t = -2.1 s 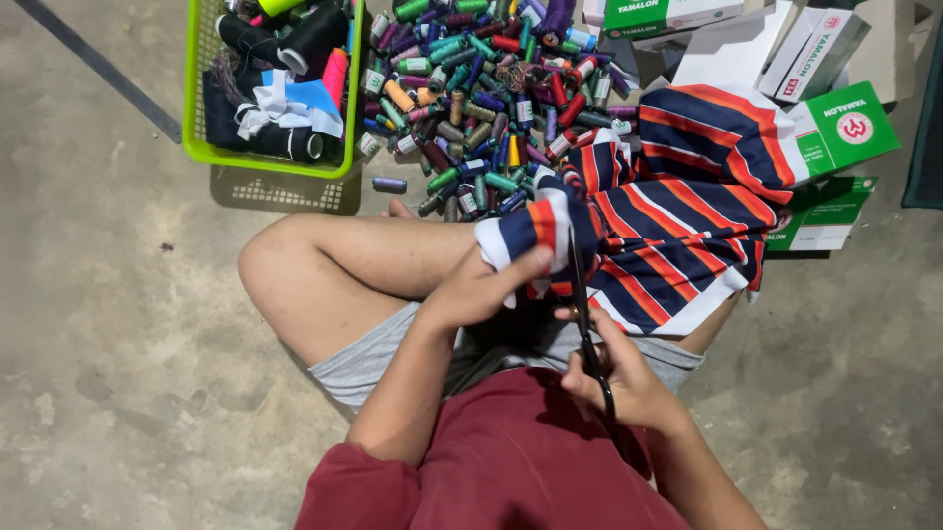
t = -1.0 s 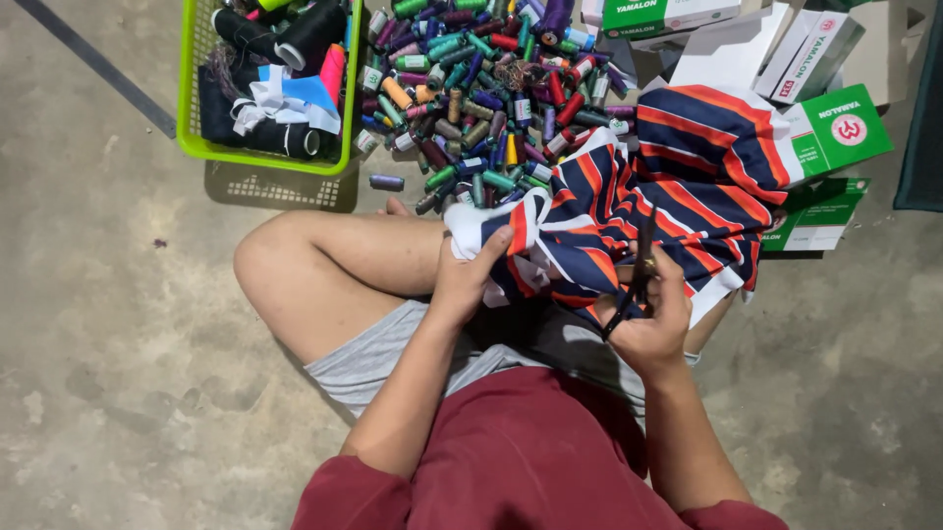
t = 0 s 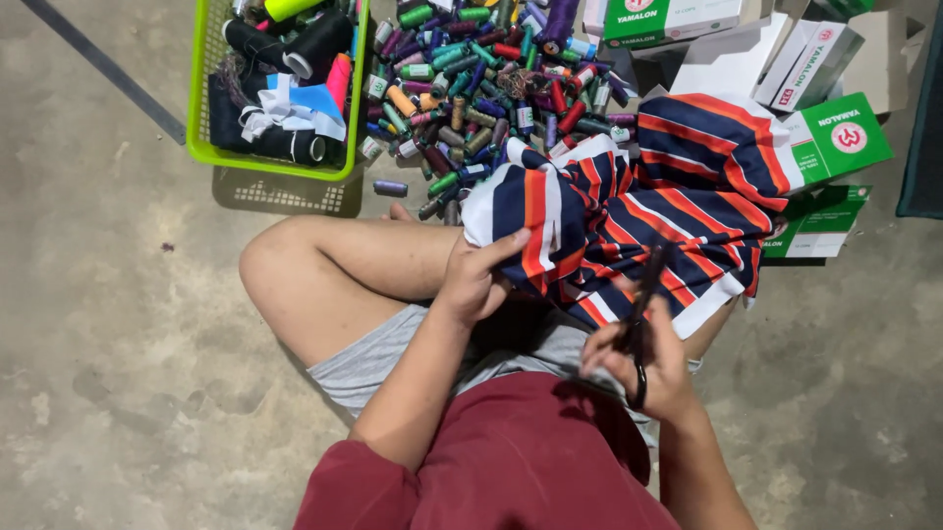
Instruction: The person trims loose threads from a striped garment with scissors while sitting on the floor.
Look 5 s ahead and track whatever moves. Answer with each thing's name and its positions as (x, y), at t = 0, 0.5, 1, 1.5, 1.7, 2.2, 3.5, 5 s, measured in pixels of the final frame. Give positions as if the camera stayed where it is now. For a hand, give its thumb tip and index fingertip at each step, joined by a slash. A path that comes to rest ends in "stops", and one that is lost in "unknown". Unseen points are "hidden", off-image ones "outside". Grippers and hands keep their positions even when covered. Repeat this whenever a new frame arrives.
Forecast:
black scissors: (639, 317) (586, 341) (581, 337) (580, 329) (580, 330) (578, 325) (624, 247) (627, 276)
left hand: (531, 234)/(524, 199) (518, 234)/(540, 212) (520, 241)/(557, 226) (523, 249)/(556, 228) (522, 250)/(556, 231) (520, 253)/(557, 240) (484, 256)/(497, 254) (547, 227)/(522, 210)
right hand: (600, 357)/(616, 282) (586, 401)/(556, 328) (560, 377)/(550, 316) (551, 367)/(552, 309) (550, 364)/(551, 309) (549, 361)/(550, 312) (582, 280)/(614, 229) (584, 310)/(620, 255)

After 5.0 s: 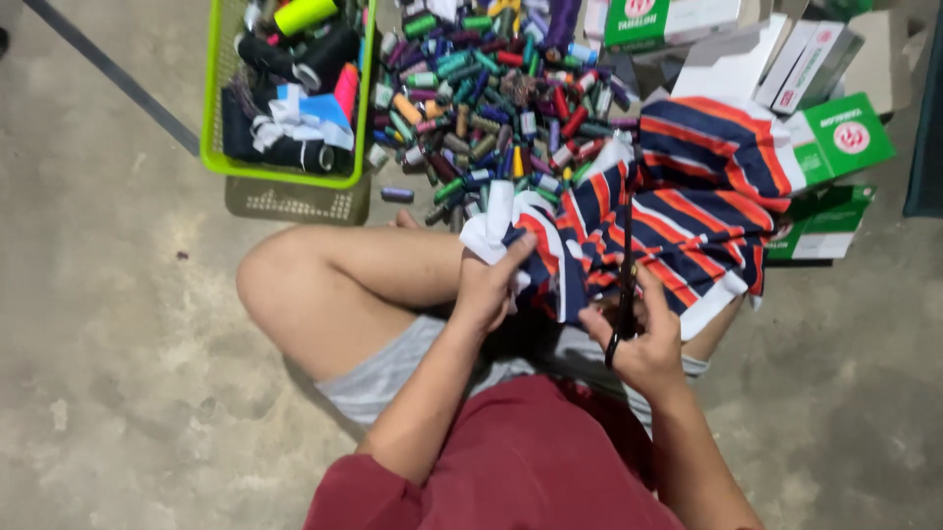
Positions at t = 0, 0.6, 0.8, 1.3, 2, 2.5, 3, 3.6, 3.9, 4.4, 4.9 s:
black scissors: (628, 277) (582, 343) (582, 352) (591, 348) (575, 346) (575, 346) (572, 341) (572, 342) (571, 343) (573, 345) (567, 336)
left hand: (548, 230)/(523, 213) (519, 220)/(518, 194) (530, 237)/(525, 200) (526, 242)/(520, 208) (528, 272)/(522, 231) (527, 284)/(512, 225) (538, 281)/(517, 248) (535, 271)/(516, 226) (539, 251)/(511, 215) (522, 267)/(490, 185) (535, 242)/(511, 165)
right hand: (585, 311)/(620, 256) (568, 393)/(554, 317) (569, 400)/(554, 328) (587, 401)/(560, 337) (549, 392)/(547, 322) (548, 392)/(552, 327) (543, 382)/(549, 327) (539, 385)/(546, 324) (541, 387)/(543, 327) stops

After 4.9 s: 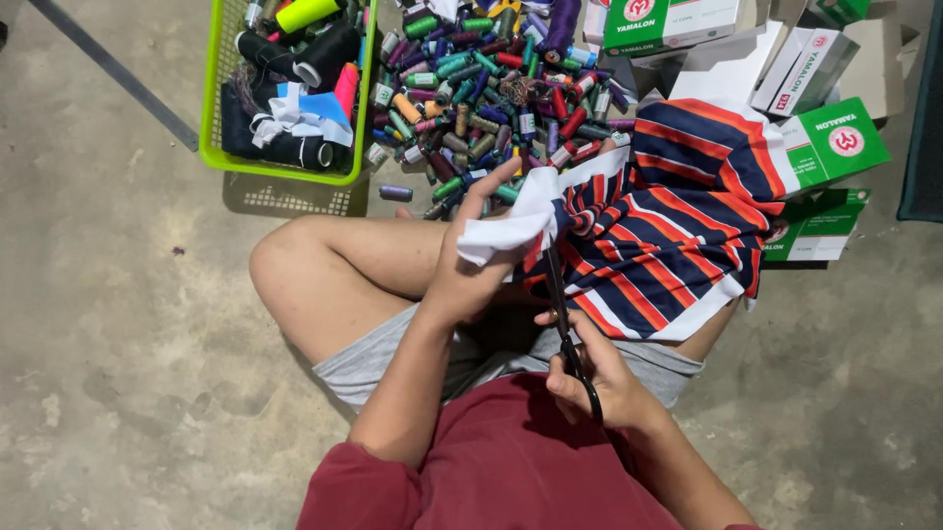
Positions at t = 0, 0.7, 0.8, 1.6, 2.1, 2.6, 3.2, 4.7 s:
navy, orange and white striped fabric: (639, 219) (638, 220) (638, 220) (638, 219) (638, 220) (640, 221) (647, 223) (651, 235)
left hand: (535, 237)/(511, 160) (532, 248)/(513, 165) (548, 265)/(513, 167) (548, 274)/(517, 166) (545, 279)/(513, 172) (545, 263)/(524, 171) (552, 284)/(521, 173) (550, 312)/(542, 188)
right hand: (545, 379)/(537, 327) (543, 389)/(539, 319) (540, 389)/(539, 318) (549, 391)/(545, 322) (540, 379)/(545, 324) (536, 379)/(539, 324) (544, 386)/(546, 315) (544, 378)/(546, 309)

